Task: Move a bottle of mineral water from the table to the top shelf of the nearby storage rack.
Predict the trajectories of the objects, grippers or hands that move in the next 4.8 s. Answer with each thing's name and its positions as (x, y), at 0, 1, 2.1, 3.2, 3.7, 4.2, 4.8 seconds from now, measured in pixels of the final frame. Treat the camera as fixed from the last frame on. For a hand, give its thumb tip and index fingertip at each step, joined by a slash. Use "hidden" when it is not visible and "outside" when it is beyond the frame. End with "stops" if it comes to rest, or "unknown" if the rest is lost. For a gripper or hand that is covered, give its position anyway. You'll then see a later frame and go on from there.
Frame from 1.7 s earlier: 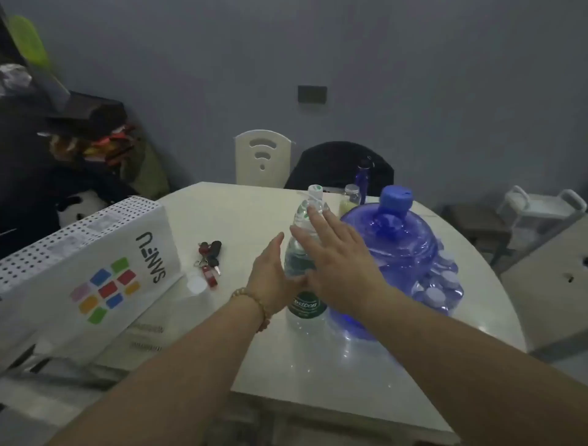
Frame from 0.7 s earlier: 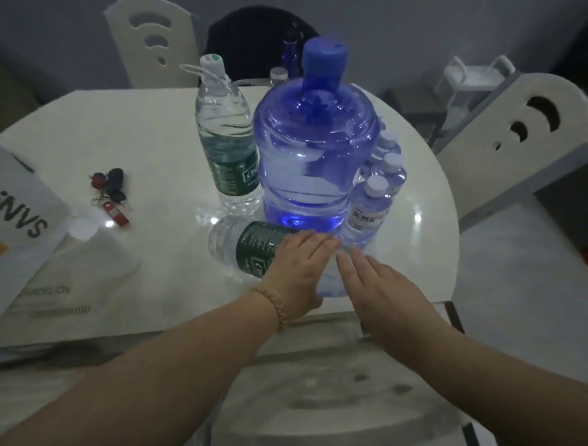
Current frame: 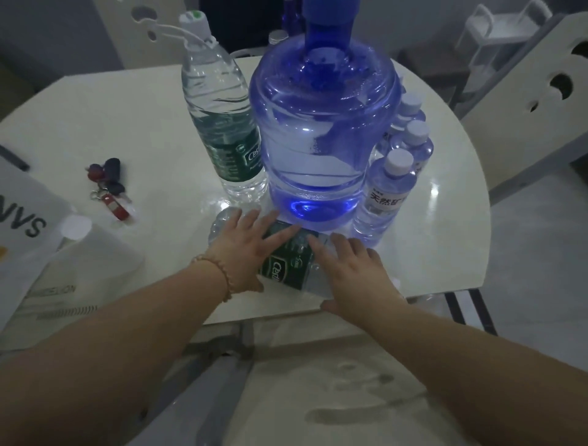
large green-label water bottle: (294, 260) outside outside outside (543, 7) (534, 14) (535, 13)
left hand: (268, 289)/(297, 220) outside outside outside (526, 6)/outside (518, 15)/(548, 5) (508, 18)/outside
right hand: (325, 313)/(313, 238) outside outside outside (544, 12)/outside (533, 19)/outside (528, 18)/outside

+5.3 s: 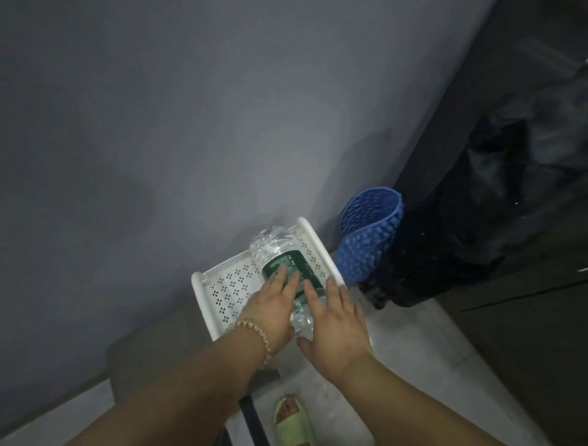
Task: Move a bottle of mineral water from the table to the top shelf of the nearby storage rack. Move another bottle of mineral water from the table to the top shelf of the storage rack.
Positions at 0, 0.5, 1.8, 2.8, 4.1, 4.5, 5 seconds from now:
large green-label water bottle: (294, 283) (278, 302) stops
left hand: (293, 324)/(297, 264) (354, 442)/(326, 374) unknown
right hand: (295, 329)/(309, 272) outside/(399, 396) unknown

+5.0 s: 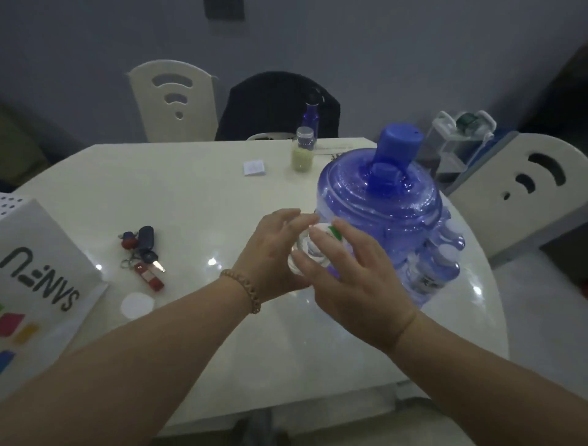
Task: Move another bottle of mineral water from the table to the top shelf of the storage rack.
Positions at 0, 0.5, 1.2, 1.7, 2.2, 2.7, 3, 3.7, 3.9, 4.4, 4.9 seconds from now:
large green-label water bottle: (312, 253) (305, 299) (320, 319) (322, 321) (356, 343) outside outside outside outside outside (541, 120)
left hand: (324, 269)/(317, 217) (350, 337)/(365, 303) (343, 351)/(363, 290) (301, 335)/(318, 284) (337, 361)/(362, 304) outside outside outside outside outside (538, 115)/(556, 94)
right hand: (316, 271)/(303, 244) (373, 383)/(374, 314) (369, 364)/(362, 303) (346, 369)/(342, 293) (388, 395)/(381, 313) outside outside outside outside outside (565, 123)/(568, 94)

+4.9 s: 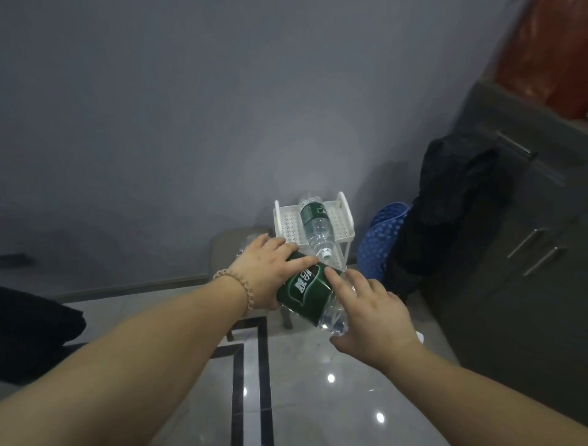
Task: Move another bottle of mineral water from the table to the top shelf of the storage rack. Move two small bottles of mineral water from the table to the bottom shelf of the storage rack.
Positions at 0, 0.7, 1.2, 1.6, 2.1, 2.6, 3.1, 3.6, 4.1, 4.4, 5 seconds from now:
large green-label water bottle: (317, 294) (302, 231) (296, 233) (303, 240) (303, 239) (298, 229) (298, 228) (298, 228) (298, 228) hidden hidden
left hand: (286, 303)/(318, 255) (289, 213)/(313, 191) (283, 210)/(309, 201) (289, 217)/(314, 210) (289, 214)/(314, 209) (291, 225)/(306, 202) (291, 217)/(295, 185) (254, 250)/(250, 199) outside/(24, 425) unknown
right hand: (327, 338)/(330, 264) (305, 231)/(319, 194) (283, 222)/(308, 200) (292, 229)/(314, 206) (290, 230)/(309, 207) (293, 233)/(307, 206) (301, 223)/(308, 190) (284, 261)/(281, 202) (176, 445)/(139, 361) unknown

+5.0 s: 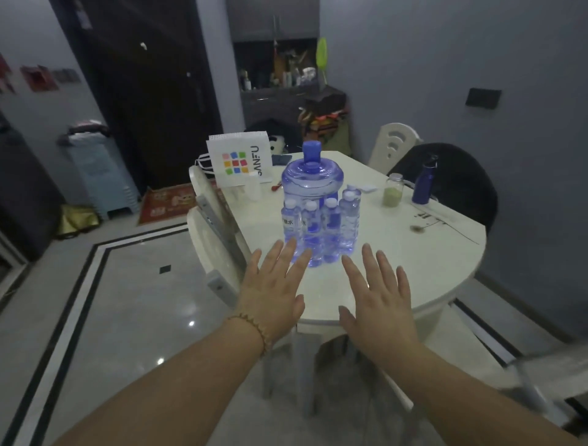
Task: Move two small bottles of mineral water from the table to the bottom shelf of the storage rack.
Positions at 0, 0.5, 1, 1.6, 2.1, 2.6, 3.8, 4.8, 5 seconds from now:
small bluish water bottle: (292, 227) (292, 227) (292, 227) (282, 241) (292, 260) (298, 262) (526, 276) outside outside
small bluish water bottle: (312, 232) (312, 232) (309, 241) (306, 252) (317, 279) (318, 274) outside outside outside
left hand: (304, 290)/(307, 245) (275, 236)/(282, 203) (293, 222)/(298, 196) (280, 250)/(295, 235) (283, 283)/(297, 274) (296, 281)/(305, 267) (476, 364)/(522, 305) outside outside
right hand: (344, 315)/(349, 261) (298, 238)/(303, 205) (298, 224)/(304, 198) (295, 267)/(298, 244) (296, 304)/(304, 287) (287, 291)/(304, 270) (486, 376)/(552, 334) outside outside

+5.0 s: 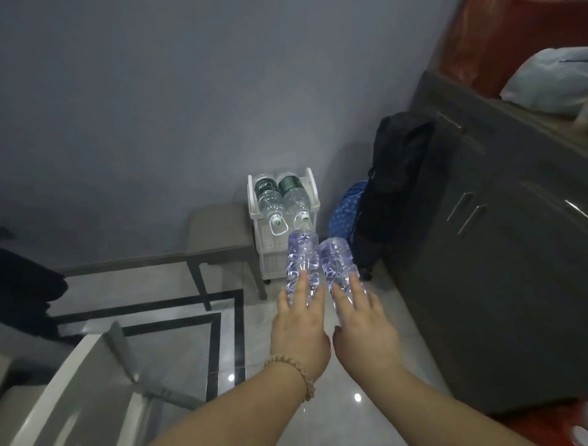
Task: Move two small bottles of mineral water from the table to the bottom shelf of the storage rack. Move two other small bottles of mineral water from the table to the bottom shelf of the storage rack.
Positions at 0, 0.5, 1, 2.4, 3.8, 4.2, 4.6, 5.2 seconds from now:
small bluish water bottle: (302, 269) (300, 257) (292, 247) (292, 231) hidden hidden hidden hidden
small bluish water bottle: (340, 270) (321, 253) (307, 246) (302, 230) hidden hidden hidden hidden
left hand: (321, 323)/(320, 274) (319, 281)/(309, 255) (300, 268)/(298, 250) (296, 245)/(297, 233) (273, 229)/(270, 192) (206, 245)/(172, 192) unknown
right hand: (332, 325)/(334, 278) (329, 295)/(321, 267) (306, 267)/(305, 250) (299, 245)/(298, 231) (293, 232)/(290, 194) (224, 255)/(214, 195) outside unknown

